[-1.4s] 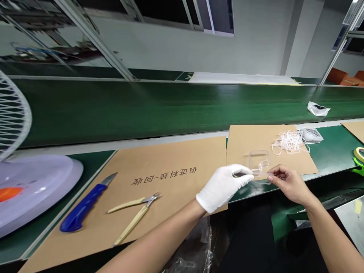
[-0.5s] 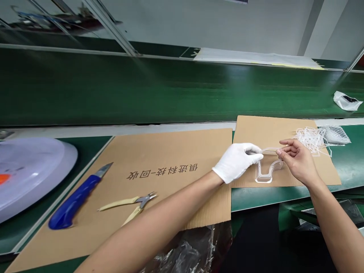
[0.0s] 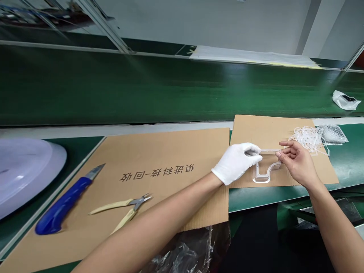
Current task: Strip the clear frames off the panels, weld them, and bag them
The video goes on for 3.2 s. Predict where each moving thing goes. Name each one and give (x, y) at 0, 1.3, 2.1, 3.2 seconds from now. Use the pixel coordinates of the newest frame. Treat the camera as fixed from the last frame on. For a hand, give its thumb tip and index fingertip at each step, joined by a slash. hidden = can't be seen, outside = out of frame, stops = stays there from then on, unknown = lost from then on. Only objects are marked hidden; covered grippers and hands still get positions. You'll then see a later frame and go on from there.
white gasket frame: (266, 165) (271, 158) (268, 165) (268, 163)
left hand: (261, 158)/(261, 154) (268, 171)/(267, 173) (265, 150)/(265, 153) (265, 155)/(265, 154)
right hand: (276, 152)/(280, 144) (279, 155)/(281, 147) (277, 151)/(278, 153) (274, 153)/(273, 150)

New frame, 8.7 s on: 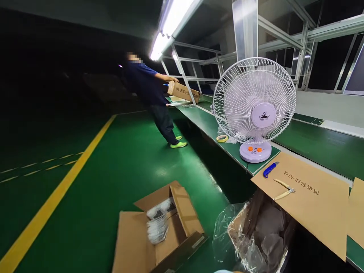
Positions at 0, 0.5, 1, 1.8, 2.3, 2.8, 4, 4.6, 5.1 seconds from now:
bubble wrap sleeve: hidden hidden outside outside (286, 243) hidden hidden hidden hidden

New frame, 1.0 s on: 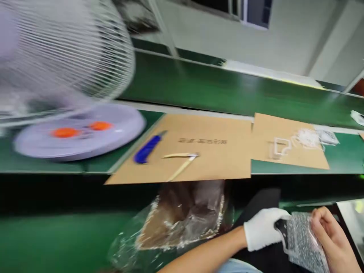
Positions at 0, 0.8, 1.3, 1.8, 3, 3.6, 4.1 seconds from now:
black panel with silver rim: (296, 237) (270, 220) (283, 205) (285, 198) (284, 147) stops
bubble wrap sleeve: (307, 243) (274, 249) (216, 197) hidden hidden hidden hidden
left hand: (287, 237)/(292, 225) (270, 236)/(279, 216) (221, 192)/(219, 196) unknown
right hand: (323, 222)/(325, 231) (269, 230)/(274, 197) (281, 217)/(289, 185) (300, 215)/(287, 182) (281, 156)/(287, 139) (281, 154)/(284, 142) (281, 155)/(284, 143)

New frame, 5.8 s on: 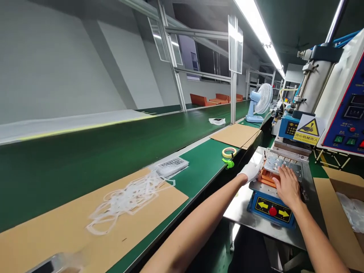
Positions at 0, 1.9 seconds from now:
left hand: (266, 163)/(263, 172) (266, 174)/(270, 159)
right hand: (275, 177)/(278, 167) (295, 183)/(300, 174)

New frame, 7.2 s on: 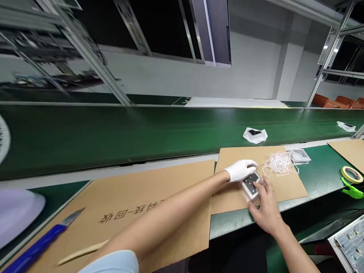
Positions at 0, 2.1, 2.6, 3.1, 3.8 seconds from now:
clear plastic housing: (250, 190) outside outside outside hidden
black panel with silver rim: (251, 184) outside outside outside hidden
perforated metal plate: (350, 244) hidden (343, 223) outside outside
right hand: (252, 201)/(254, 183) outside outside outside outside

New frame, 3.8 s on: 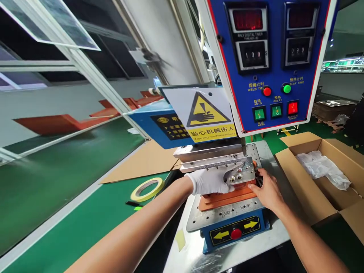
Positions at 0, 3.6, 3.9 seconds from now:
perforated metal plate: (239, 173) (230, 168) (226, 168)
left hand: (236, 188)/(238, 169) (199, 180)/(199, 188) (196, 184)/(195, 184)
right hand: (251, 185)/(255, 171) (212, 186)/(217, 181) (208, 187)/(219, 180)

